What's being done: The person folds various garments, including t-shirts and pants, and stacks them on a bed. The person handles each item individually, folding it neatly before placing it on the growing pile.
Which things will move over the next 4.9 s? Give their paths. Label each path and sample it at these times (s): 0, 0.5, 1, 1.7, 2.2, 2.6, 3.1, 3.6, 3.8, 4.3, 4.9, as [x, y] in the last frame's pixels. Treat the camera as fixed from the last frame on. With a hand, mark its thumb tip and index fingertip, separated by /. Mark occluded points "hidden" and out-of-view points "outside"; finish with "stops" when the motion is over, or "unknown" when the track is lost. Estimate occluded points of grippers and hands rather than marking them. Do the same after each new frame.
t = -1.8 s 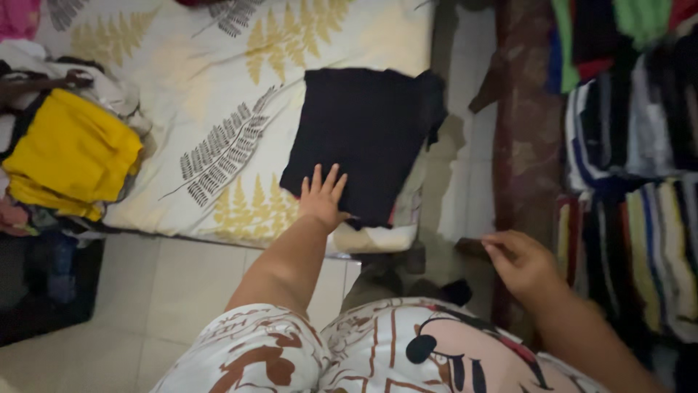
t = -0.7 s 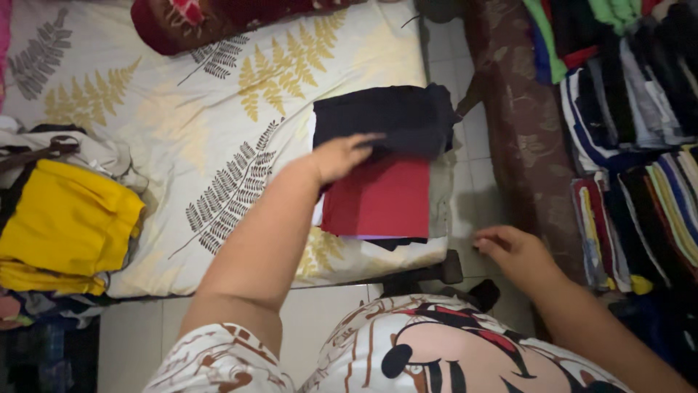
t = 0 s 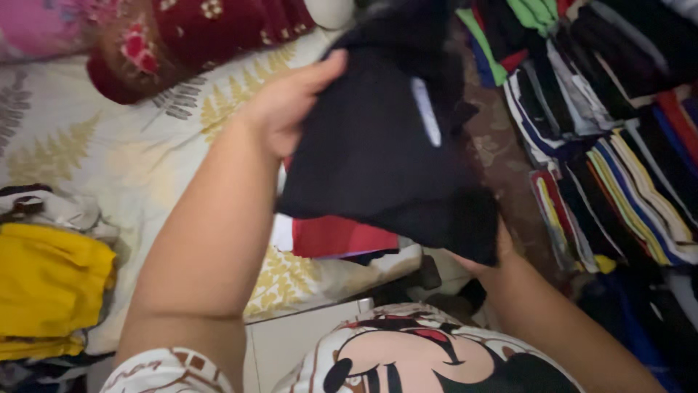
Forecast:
black folded shirt with oval logo: [390, 147] [354, 182] [365, 169] [362, 174] [361, 173] [360, 171] [363, 169] [360, 167] [359, 166] [357, 169] [365, 176]
left hand: [338, 58]/[371, 83] [287, 208]/[279, 204] [356, 219]/[352, 198] [405, 187]/[402, 175] [379, 164]/[376, 166] [376, 169]/[371, 169] [372, 175]/[366, 171] [365, 168]/[358, 166] [367, 168]/[361, 166] [366, 215]/[371, 190] [303, 230]/[305, 233]
right hand: [458, 188]/[435, 185] [437, 236]/[434, 232] [410, 229]/[411, 225] [380, 238]/[383, 221] [393, 239]/[396, 229] [396, 221]/[404, 229] [399, 210]/[407, 202] [384, 221]/[378, 207] [381, 220]/[377, 191] [388, 214]/[388, 191] [396, 197]/[409, 184]

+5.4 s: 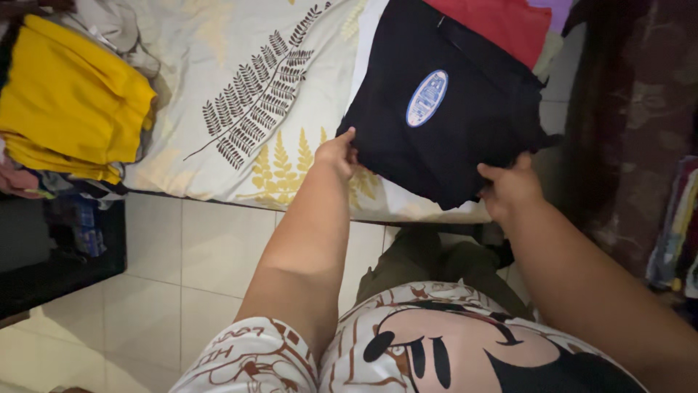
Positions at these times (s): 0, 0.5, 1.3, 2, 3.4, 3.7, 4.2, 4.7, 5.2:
black folded shirt with oval logo: [447, 104] [447, 110] [448, 130] [485, 148] outside outside hidden outside outside
left hand: [350, 128]/[346, 138] [342, 123]/[338, 133] [352, 150]/[360, 132] [430, 143]/[444, 117] outside unknown
right hand: [484, 167]/[510, 142] [482, 170]/[513, 149] [470, 205]/[472, 204] [492, 220]/[463, 207] outside unknown

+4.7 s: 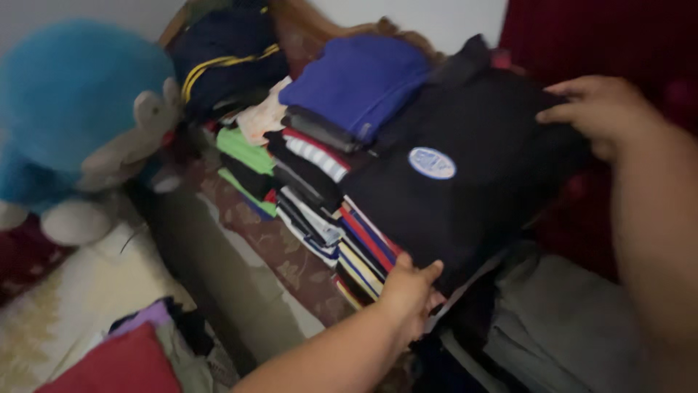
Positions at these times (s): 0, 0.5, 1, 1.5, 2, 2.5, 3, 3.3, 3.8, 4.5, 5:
black folded shirt with oval logo: [458, 169] [433, 172] [449, 180] [441, 180] [445, 172] [448, 161] [449, 168] [442, 168] [443, 166] [447, 172] [449, 162]
left hand: [438, 263]/[424, 254] [445, 233]/[441, 228] [499, 125]/[530, 103] [490, 117]/[522, 112] [480, 119]/[498, 108] [478, 99]/[484, 88] [476, 98]/[484, 83] [517, 92]/[536, 72] [466, 266]/[462, 210] [440, 243]/[438, 216] [481, 293]/[468, 232]
right hand: [539, 120]/[541, 99] [559, 144]/[553, 143] [529, 164]/[530, 160] [553, 163]/[551, 160] [541, 169]/[541, 166] [543, 167]/[540, 162] [434, 148]/[463, 117] [474, 132]/[472, 122] [503, 146]/[519, 142] [483, 107]/[504, 86] [466, 78]/[492, 67]

